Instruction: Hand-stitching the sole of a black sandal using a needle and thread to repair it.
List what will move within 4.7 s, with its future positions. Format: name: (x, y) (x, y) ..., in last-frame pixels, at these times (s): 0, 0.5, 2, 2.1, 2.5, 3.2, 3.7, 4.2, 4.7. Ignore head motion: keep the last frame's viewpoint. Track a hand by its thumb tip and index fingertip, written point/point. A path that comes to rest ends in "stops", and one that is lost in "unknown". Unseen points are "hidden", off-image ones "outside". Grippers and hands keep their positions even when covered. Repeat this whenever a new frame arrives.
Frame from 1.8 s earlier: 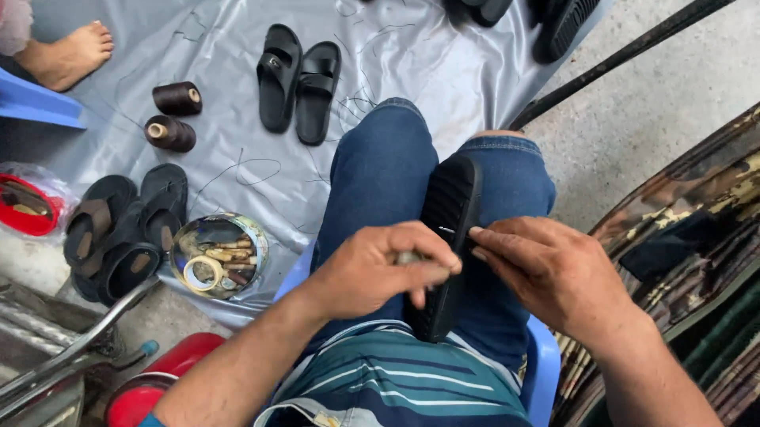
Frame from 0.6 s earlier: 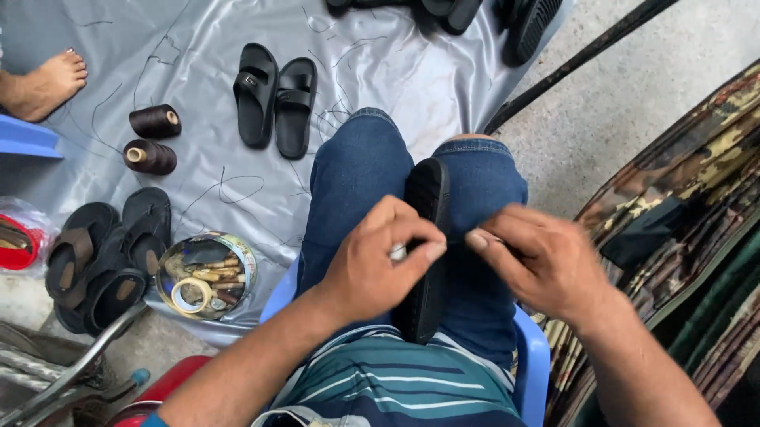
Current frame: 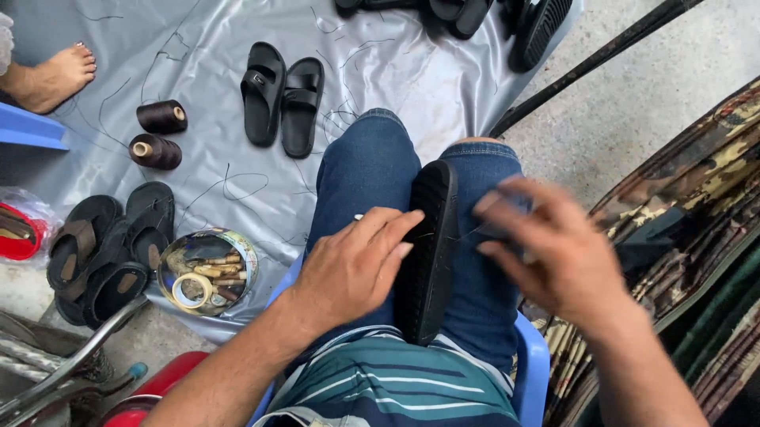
metal stitching needle (awl): (489, 231) (478, 228) (442, 238) (444, 242) (452, 236) hidden hidden hidden hidden
black sandal with ribbed sole: (427, 253) (425, 252) (427, 257) (429, 255) (428, 267) (430, 258) (443, 265) stops
left hand: (403, 249)/(416, 219) (425, 270)/(433, 223) (427, 266)/(429, 247) (427, 265)/(424, 248) (390, 255)/(398, 248) (411, 251)/(462, 211) (460, 234)/(462, 235) (429, 273)/(437, 267) (408, 317)/(427, 331)
right hand: (498, 240)/(498, 206) (470, 233)/(461, 226) (477, 257)/(444, 234) (474, 255)/(445, 238) (472, 251)/(460, 232) (514, 263)/(479, 220) (493, 252)/(489, 218) (550, 232)/(545, 243) (484, 221)/(471, 215)

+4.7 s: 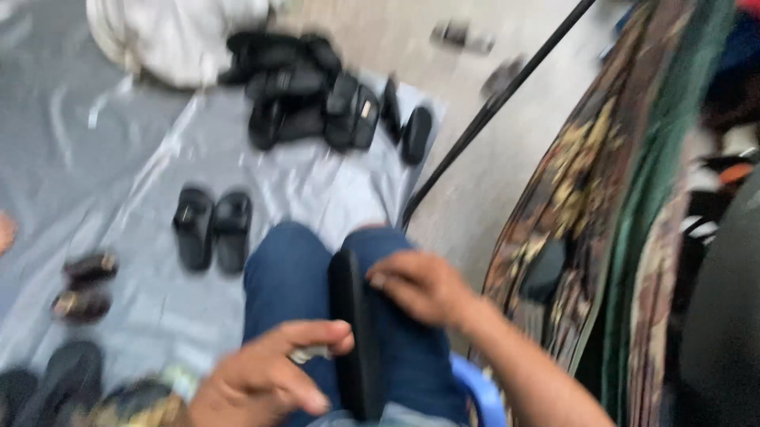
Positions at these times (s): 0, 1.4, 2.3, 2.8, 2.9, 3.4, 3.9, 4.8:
black sandal with ribbed sole: (355, 332) (347, 330) (342, 325) (340, 327) (338, 323) (336, 321) (345, 328) (352, 323)
left hand: (321, 378)/(341, 388) (354, 323)/(344, 303) (361, 333)/(344, 307) (354, 333)/(336, 306) (353, 334)/(334, 307) (294, 336)/(300, 336) (332, 321)/(356, 282) (347, 310)/(352, 308)
right hand: (378, 284)/(370, 282) (393, 297)/(360, 290) (372, 302)/(358, 292) (382, 303)/(352, 290) (373, 302)/(349, 290) (370, 308)/(357, 290) (381, 313)/(358, 291) (374, 307)/(388, 319)

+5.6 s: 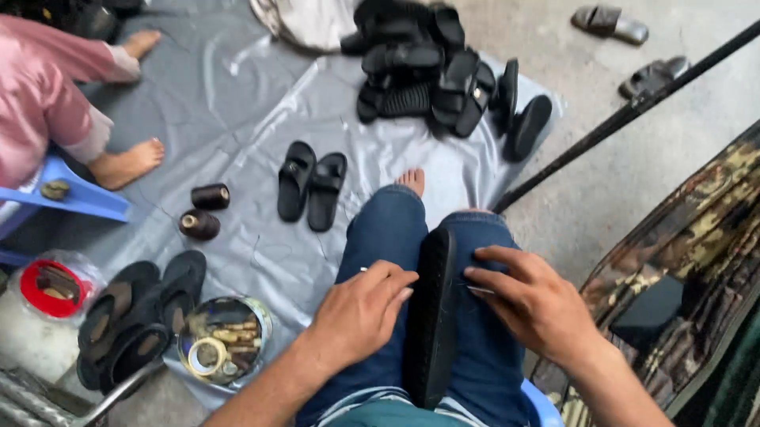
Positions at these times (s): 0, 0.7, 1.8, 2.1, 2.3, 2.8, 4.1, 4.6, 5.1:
metal stitching needle (awl): (477, 288) (469, 277) (450, 270) (442, 267) (441, 267) (449, 267) (498, 266) (472, 270) (477, 275)
black sandal with ribbed sole: (431, 318) (430, 313) (430, 311) (423, 304) (423, 304) (425, 304) (432, 316) stops
left hand: (404, 297)/(415, 279) (409, 295)/(427, 272) (439, 297)/(440, 275) (435, 297)/(435, 278) (427, 295)/(429, 276) (408, 275)/(423, 257) (473, 296)/(464, 251) (446, 288)/(453, 282) (406, 285)/(421, 262)
right hand: (487, 292)/(477, 272) (457, 279)/(456, 271) (486, 291)/(454, 264) (467, 277)/(447, 267) (458, 278)/(449, 267) (465, 284)/(453, 267) (489, 283)/(484, 263) (472, 274)/(495, 287) (489, 277)/(479, 248)

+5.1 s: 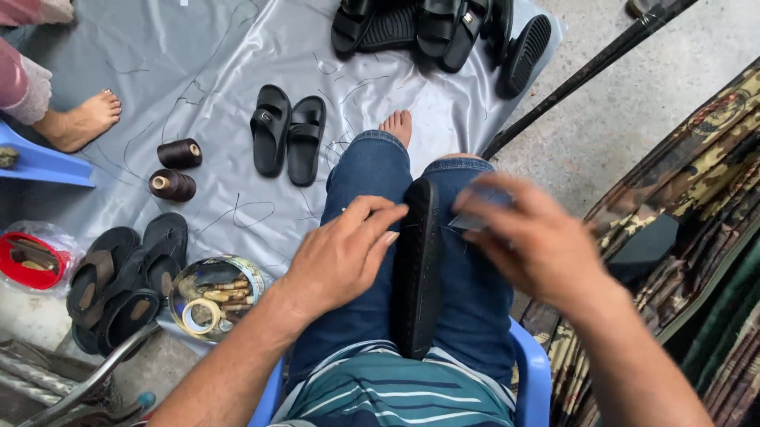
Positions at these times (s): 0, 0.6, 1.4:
metal stitching needle (awl): (465, 224) (470, 212) (435, 213)
left hand: (389, 241)/(404, 215) (391, 251)/(418, 214) (429, 248)/(420, 223)
right hand: (479, 226)/(468, 195) (454, 228)/(448, 214) (478, 228)/(439, 208)

